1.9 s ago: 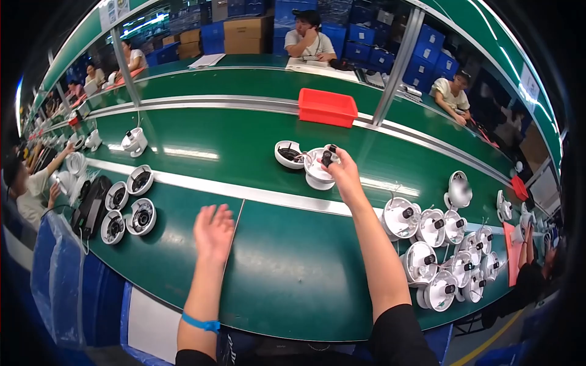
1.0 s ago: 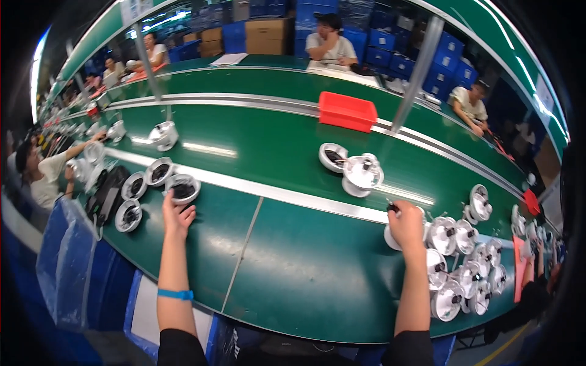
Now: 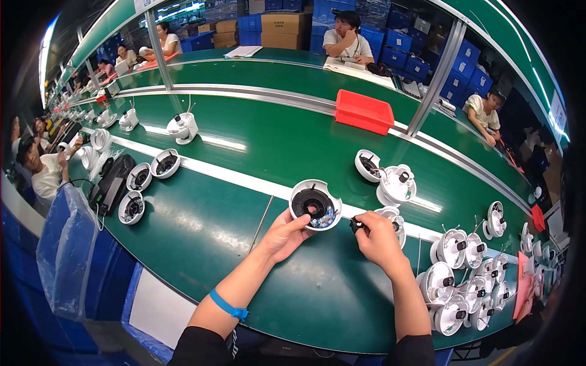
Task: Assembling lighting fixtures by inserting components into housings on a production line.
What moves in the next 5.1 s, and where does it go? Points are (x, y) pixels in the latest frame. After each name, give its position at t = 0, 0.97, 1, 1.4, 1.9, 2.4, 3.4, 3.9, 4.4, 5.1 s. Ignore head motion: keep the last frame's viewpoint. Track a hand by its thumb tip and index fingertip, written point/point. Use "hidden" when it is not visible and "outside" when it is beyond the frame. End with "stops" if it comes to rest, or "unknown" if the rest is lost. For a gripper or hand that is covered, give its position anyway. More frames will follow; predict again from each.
white fixture base with lens: (389, 227) (355, 235) stops
white round cover with black insert: (315, 205) (314, 231) (314, 231) (316, 233) (320, 235) (310, 228) (317, 233) (321, 237) (310, 229) (313, 233)
small black hand tool: (357, 225) (324, 243) (324, 244) (326, 243) (326, 242) (326, 241) hidden hidden (335, 235) (313, 253)
left hand: (304, 214)/(312, 201) (313, 236)/(321, 202) (314, 237)/(321, 202) (319, 246)/(324, 203) (326, 252)/(328, 207) (297, 217)/(315, 201) (313, 239)/(319, 202) (325, 256)/(324, 204) (289, 205)/(317, 200) (315, 220)/(319, 200)
right hand: (360, 230)/(356, 222) (327, 258)/(329, 248) (327, 257)/(330, 249) (328, 258)/(331, 252) (330, 258)/(332, 255) (335, 255)/(326, 238) (320, 264)/(320, 252) (325, 260)/(320, 252) (343, 243)/(336, 229) (322, 261)/(317, 250)

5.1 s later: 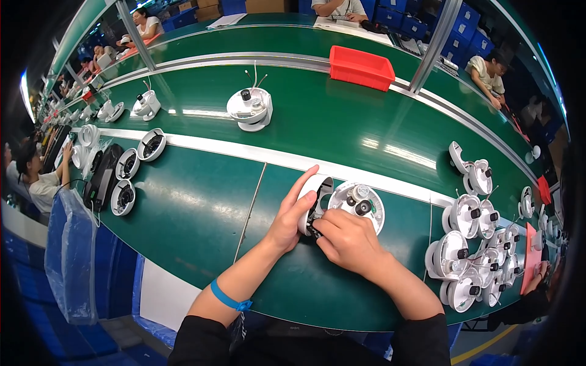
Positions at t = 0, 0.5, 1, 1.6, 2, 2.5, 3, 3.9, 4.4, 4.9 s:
white fixture base with lens: (357, 208) (357, 208) (357, 208) (350, 190) (384, 141) (412, 144) stops
white round cover with black insert: (314, 203) (316, 205) (319, 202) (324, 152) (385, 113) (410, 119) stops
small black hand tool: (314, 229) hidden hidden (364, 170) (391, 124) (292, 256) (319, 293) outside (427, 356) hidden
white and brown cardboard sheet: (168, 296) (168, 296) (168, 296) (168, 296) (168, 296) (181, 298) (145, 299) (461, 317) (433, 339) (437, 332)
left hand: (313, 192)/(317, 167) (319, 197)/(324, 172) (321, 202)/(320, 171) (298, 180)/(293, 169) (171, 275)/(179, 268) (181, 314)/(168, 324) (127, 310)/(123, 297) outside (353, 340)/(367, 329) (344, 337)/(354, 328)
right hand: (324, 237)/(318, 225) (325, 232)/(326, 231) (328, 233)/(327, 229) (362, 175)/(357, 168) (386, 129)/(387, 119) (310, 266)/(290, 252) (329, 300)/(307, 285) outside/(460, 357) (428, 353)/(433, 350) (434, 344)/(435, 340)

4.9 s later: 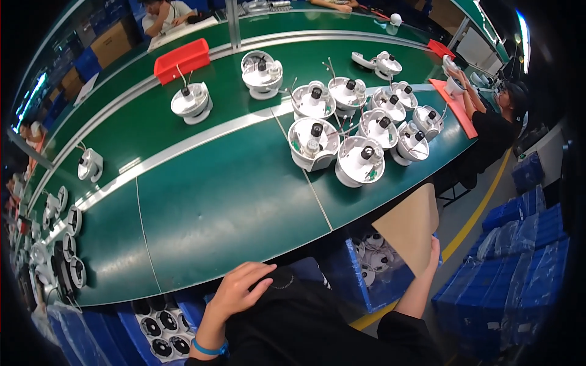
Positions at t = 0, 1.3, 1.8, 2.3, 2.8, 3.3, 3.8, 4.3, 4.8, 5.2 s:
small black hand tool: hidden (426, 231) (369, 183) (235, 97) (244, 89) (214, 125) (183, 170) (185, 170) (179, 193) (173, 195)
white and brown cardboard sheet: (410, 227) (406, 223) (390, 210) (390, 210) hidden hidden hidden hidden hidden hidden
white fixture base with lens: (191, 102) (191, 102) (191, 102) (191, 102) (249, 101) (204, 153) (182, 161) stops
white round cover with black insert: (73, 220) (73, 220) (73, 220) (73, 220) (73, 220) (77, 217) (93, 194) (145, 168) (147, 184) (130, 185)
left hand: (270, 281)/(273, 267) (367, 240)/(365, 236) (317, 312)/(334, 298) (186, 219)/(190, 211) (97, 226)/(101, 220) (76, 214)/(84, 218) (92, 204)/(81, 197) (156, 184)/(150, 169) (128, 185)/(151, 164) (132, 195)/(147, 162)
right hand: (423, 239)/(421, 235) (423, 230)/(428, 222) (441, 217)/(444, 216) (235, 102)/(236, 81) (246, 96)/(240, 84) (212, 169)/(192, 154) (187, 172)/(182, 167) (189, 172)/(182, 166) (185, 198)/(179, 189) (185, 210)/(172, 200)

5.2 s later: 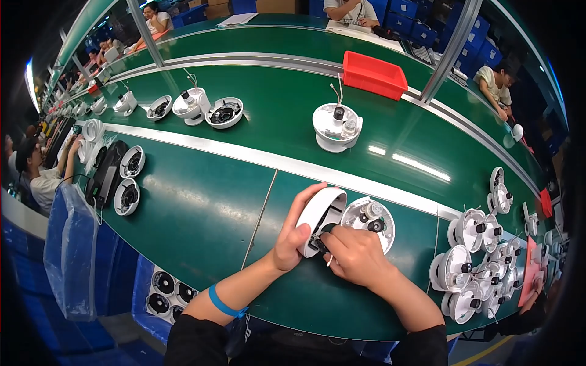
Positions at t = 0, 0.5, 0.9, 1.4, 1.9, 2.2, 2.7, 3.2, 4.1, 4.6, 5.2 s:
small black hand tool: (326, 234) (328, 235) (329, 236) (329, 238) (326, 243) (321, 248) (321, 251) (322, 248) (325, 243) hidden hidden
left hand: (307, 225)/(322, 182) (315, 233)/(329, 187) (322, 237)/(329, 188) (296, 198)/(315, 175) (303, 208)/(321, 178) (312, 222)/(322, 180) (317, 230)/(325, 183) (332, 226)/(333, 188) (325, 219)/(330, 186) (328, 219)/(331, 187) (330, 212)/(335, 188)
right hand: (328, 256)/(326, 241) (331, 255)/(330, 244) (332, 250)/(329, 241) (336, 247)/(331, 232) (335, 253)/(329, 240) (333, 254)/(326, 242) (330, 255)/(325, 243) (332, 252)/(332, 246) (334, 248)/(327, 237) (333, 249)/(332, 243) (346, 243)/(347, 236)

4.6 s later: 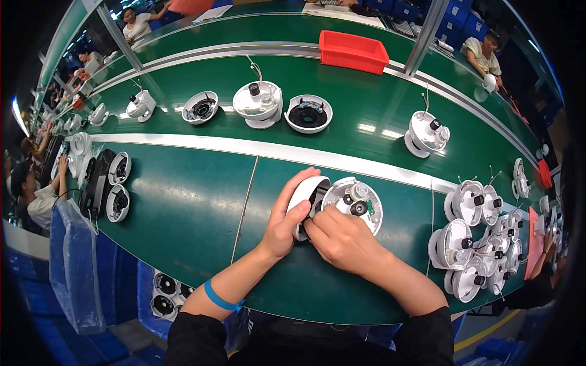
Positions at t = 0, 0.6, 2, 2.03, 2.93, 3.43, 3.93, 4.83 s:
small black hand tool: hidden hidden (492, 152) (505, 163) (431, 323) (432, 316) (417, 320) hidden
white and brown cardboard sheet: hidden hidden (445, 331) (445, 331) (445, 331) (445, 331) (456, 297) (468, 305)
white round cover with black insert: (308, 206) (315, 203) (495, 156) stops
white fixture base with lens: (427, 134) (427, 134) (481, 148) (489, 160) (443, 331) (444, 319) (434, 318) hidden
left hand: (306, 204)/(310, 169) (309, 196)/(314, 170) (213, 147)/(207, 130) (217, 142)/(213, 126) (240, 106)/(235, 101) (387, 335)/(406, 324) (403, 291)/(417, 282) (412, 298)/(412, 292)
right hand: (318, 234)/(316, 229) (330, 227)/(330, 220) (495, 150)/(489, 146) (506, 167)/(499, 164) (430, 320)/(430, 316) (432, 316)/(431, 313) (422, 326)/(420, 323) (391, 274)/(392, 269)

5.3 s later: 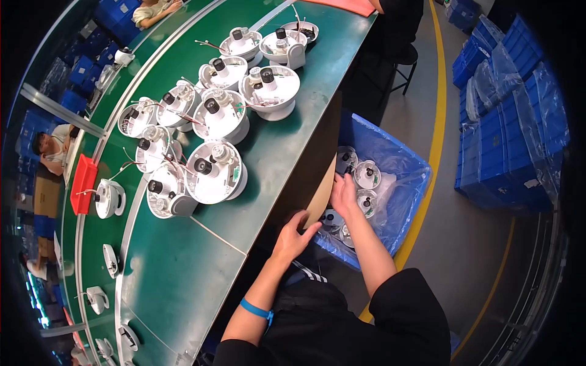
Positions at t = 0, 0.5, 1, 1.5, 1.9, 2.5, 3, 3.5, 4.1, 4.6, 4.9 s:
small black hand tool: hidden hidden hidden (126, 236) (117, 156) (135, 250) (139, 276) (152, 297) (145, 295) (142, 297) (140, 298)
white and brown cardboard sheet: (316, 174) (325, 150) (362, 138) (362, 138) (362, 138) (362, 138) (362, 138) (362, 138) hidden hidden hidden
white fixture base with lens: (109, 198) (109, 198) (109, 198) (109, 198) (122, 168) (129, 267) (116, 284) (114, 301) stops
white round cover with black insert: (111, 260) (111, 260) (111, 260) (111, 260) (150, 208) (164, 267) (155, 266) (159, 274) (152, 280) (153, 281) (155, 276)
left hand: (317, 223)/(306, 213) (286, 216)/(258, 201) (305, 233)/(290, 223) (188, 295)/(197, 284) (126, 227)/(120, 231) (135, 281)/(135, 273) (125, 299)/(129, 280) (126, 306)/(126, 280) (133, 315)/(119, 287) (139, 314)/(120, 287) (127, 310)/(121, 285)
right hand: (339, 173)/(324, 170) (306, 163)/(305, 156) (315, 177)/(313, 181) (131, 237)/(122, 232) (115, 167)/(118, 159) (139, 252)/(132, 250) (141, 276)/(136, 275) (156, 297)/(147, 295) (160, 301)/(150, 301) (154, 293)/(148, 294) (144, 296)/(135, 297)

